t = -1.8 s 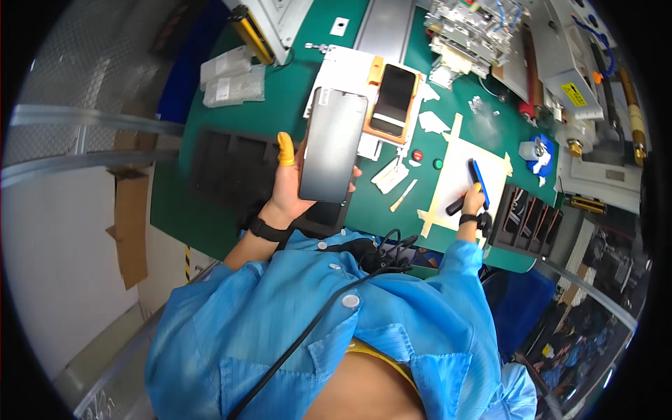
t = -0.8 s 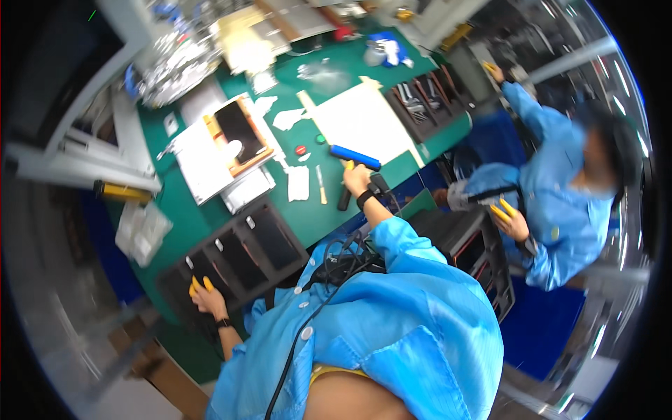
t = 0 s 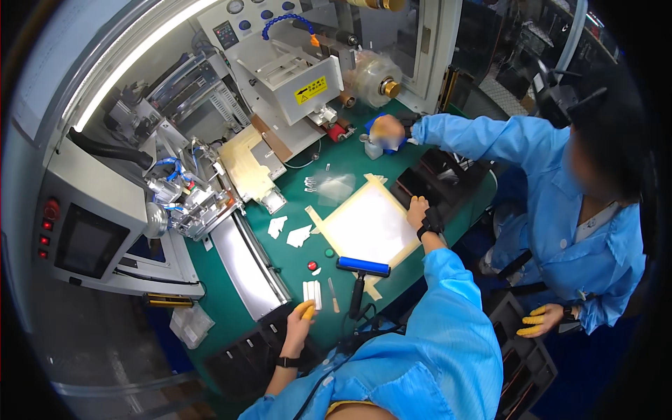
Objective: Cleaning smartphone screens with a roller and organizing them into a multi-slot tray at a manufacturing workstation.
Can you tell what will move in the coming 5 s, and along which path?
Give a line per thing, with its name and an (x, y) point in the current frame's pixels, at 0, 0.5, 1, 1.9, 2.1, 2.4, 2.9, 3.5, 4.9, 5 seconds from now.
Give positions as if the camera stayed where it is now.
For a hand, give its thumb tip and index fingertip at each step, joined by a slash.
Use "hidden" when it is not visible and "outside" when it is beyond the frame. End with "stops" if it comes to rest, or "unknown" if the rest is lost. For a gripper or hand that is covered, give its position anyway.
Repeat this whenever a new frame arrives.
blue roller with black handle: (361, 274) (361, 274) (361, 274) (361, 274) (361, 274) (361, 274) (361, 274) (351, 270) (288, 289) (293, 288)
black four-slot foam tray: (441, 184) (364, 258) (332, 297) (255, 357) stops
smartphone with dark screen: (243, 266) (243, 266) (243, 266) (243, 266) (243, 266) (243, 266) (230, 278) (241, 334) (244, 348) (244, 349)
smartphone with dark screen: (400, 197) (400, 197) (400, 197) (400, 197) (400, 197) (270, 338) (260, 267) (252, 263) stops
left hand: (310, 311)/(311, 303) (316, 306)/(309, 289) (281, 339)/(272, 322) (219, 381)/(216, 374) (214, 376)/(205, 373) (226, 310)/(223, 308) (243, 275)/(239, 268) (256, 334)/(251, 321) (265, 347)/(261, 335) (265, 347)/(261, 336)
right hand: (413, 209)/(413, 204) (385, 213)/(389, 211) (418, 216)/(415, 217) (308, 320)/(308, 308) (295, 326)/(297, 316) (293, 334)/(296, 322) (273, 252)/(276, 243) (361, 265)/(371, 266) (286, 277)/(297, 282) (296, 278)/(306, 284)

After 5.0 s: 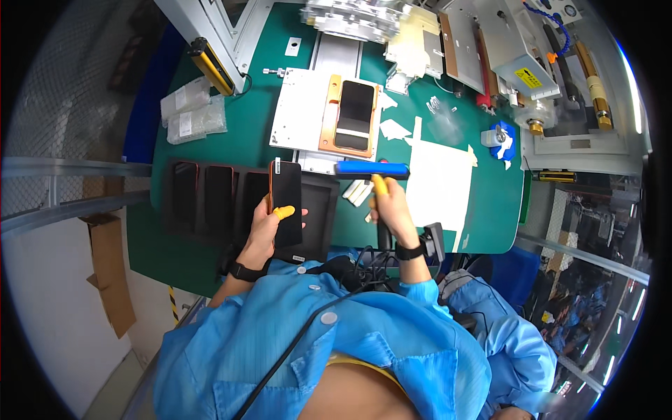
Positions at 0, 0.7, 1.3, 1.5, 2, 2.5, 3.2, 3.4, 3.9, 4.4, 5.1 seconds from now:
blue roller with black handle: (375, 176) (435, 202) (417, 208) (414, 209) (416, 209) (416, 209) (416, 209) (416, 209) (425, 201) (368, 132) (372, 169)
smartphone with dark screen: (286, 204) (307, 206) (310, 217) (312, 216) (315, 224) stops
smartphone with dark screen: (354, 115) (354, 115) (354, 115) (354, 115) (354, 115) (354, 115) (295, 152) (281, 178) (286, 184) (269, 203) (275, 201)
smartphone with dark screen: (255, 196) (255, 196) (255, 196) (255, 196) (261, 194) (314, 220) (358, 113) stops
left hand: (291, 208)/(291, 191) (271, 187)/(313, 184) (312, 234)/(292, 204) (315, 243)/(290, 206) (265, 212)/(267, 204) (317, 134)/(312, 133) (297, 157)/(294, 128) (281, 185)/(283, 162) (285, 188)/(296, 177) (266, 203)/(277, 193) (264, 195)/(281, 188)
right hand: (382, 170)/(380, 182) (434, 199)/(429, 205) (415, 204)/(412, 207) (411, 207)/(414, 213) (270, 214)/(281, 202) (326, 220)/(328, 198) (356, 118)/(375, 112) (388, 157)/(396, 155) (426, 193)/(419, 197) (365, 128)/(360, 144) (380, 165)/(375, 180)

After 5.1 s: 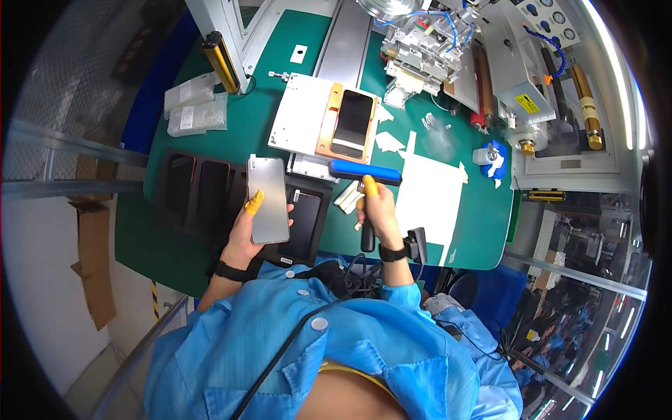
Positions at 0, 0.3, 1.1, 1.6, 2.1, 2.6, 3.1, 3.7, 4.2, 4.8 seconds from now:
blue roller with black handle: (365, 177) (409, 201) (411, 222) (413, 221) (413, 221) (413, 221) (413, 221) (413, 221) (413, 221) (421, 186)
black four-slot foam tray: (240, 205) (240, 205) (240, 205) (244, 205) (276, 214) (239, 202) (242, 198) (236, 208) stops
smartphone with dark screen: (268, 201) (291, 194) (301, 195) (166, 206) (185, 179) hidden hidden hidden hidden hidden
smartphone with dark screen: (352, 124) (352, 124) (352, 124) (352, 124) (352, 124) (352, 124) (352, 124) (352, 119) (283, 162) (278, 190)
smartphone with dark screen: (213, 193) (213, 193) (213, 193) (213, 193) (213, 193) (213, 193) (203, 197) (372, 188) (359, 124) (354, 125)
left hand: (258, 194)/(275, 189) (259, 179)/(295, 180) (279, 179)/(310, 176) (157, 200)/(156, 193) (183, 185)/(176, 174) (169, 211)/(162, 207) (166, 208)/(156, 205) (346, 128)/(329, 115) (285, 167)/(283, 148) (279, 198)/(276, 180)
right hand: (374, 174)/(367, 188) (411, 193)/(402, 200) (406, 221)/(401, 228) (323, 222)/(334, 221) (367, 241)/(377, 238) (316, 219)/(327, 203) (218, 200)/(229, 188) (372, 189)/(385, 177) (365, 141)/(375, 137) (415, 178)/(411, 181)

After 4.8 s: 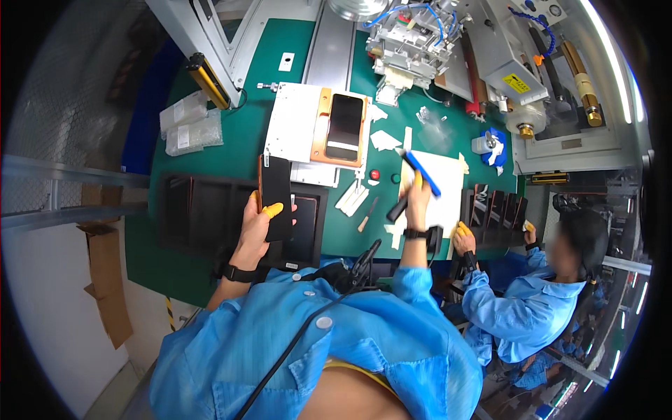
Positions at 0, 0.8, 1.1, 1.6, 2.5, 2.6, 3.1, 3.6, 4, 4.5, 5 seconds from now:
blue roller with black handle: (419, 178) (368, 102) (369, 178) (428, 180) (401, 220) stops
smartphone with dark screen: (276, 198) (266, 199) (272, 197) (295, 195) (256, 219) (251, 219) (263, 204) (263, 204) (263, 204) hidden hidden
smartphone with dark screen: (344, 127) (344, 127) (344, 127) (344, 127) (344, 127) (344, 127) (344, 127) (344, 127) (344, 127) (342, 122) (333, 119)
smartphone with dark screen: (178, 206) (178, 206) (178, 206) (178, 206) (178, 206) (178, 206) (178, 206) (179, 202) (221, 206) (371, 157) (359, 127)
left hand: (278, 206)/(274, 188) (268, 205)/(265, 189) (265, 194)/(272, 187) (261, 186)/(298, 179) (246, 217)/(241, 212) (245, 219)/(238, 210) (251, 238)/(250, 227) (180, 241)/(179, 229) (212, 188)/(211, 177) (340, 133)/(325, 123) (333, 128)/(321, 129)
right hand: (413, 171)/(409, 175) (365, 101)/(363, 121) (373, 181)/(377, 189) (424, 185)/(424, 192) (395, 222)/(391, 223) (396, 221)/(394, 221) (222, 196)/(218, 191) (197, 193)/(202, 191) (227, 204)/(232, 192) (382, 159)/(390, 151) (369, 137)/(376, 130)

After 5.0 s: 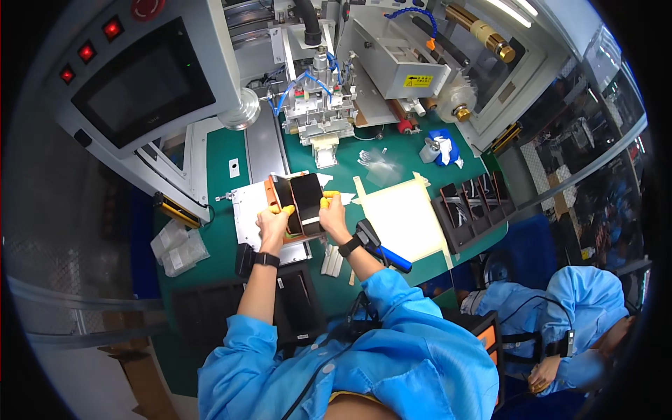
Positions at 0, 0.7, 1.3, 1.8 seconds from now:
blue roller with black handle: (391, 257) (386, 255) (319, 179) (307, 177)
smartphone with dark screen: (285, 205) (245, 276) (241, 292) (234, 288)
smartphone with dark screen: (308, 202) (295, 206) stops
left hand: (290, 211)/(282, 215) (251, 283)/(252, 268) (251, 294)/(254, 283) (247, 291)/(251, 281)
right hand: (324, 205)/(327, 195) (376, 239)/(379, 235) (319, 175)/(321, 186) (307, 175)/(315, 188)

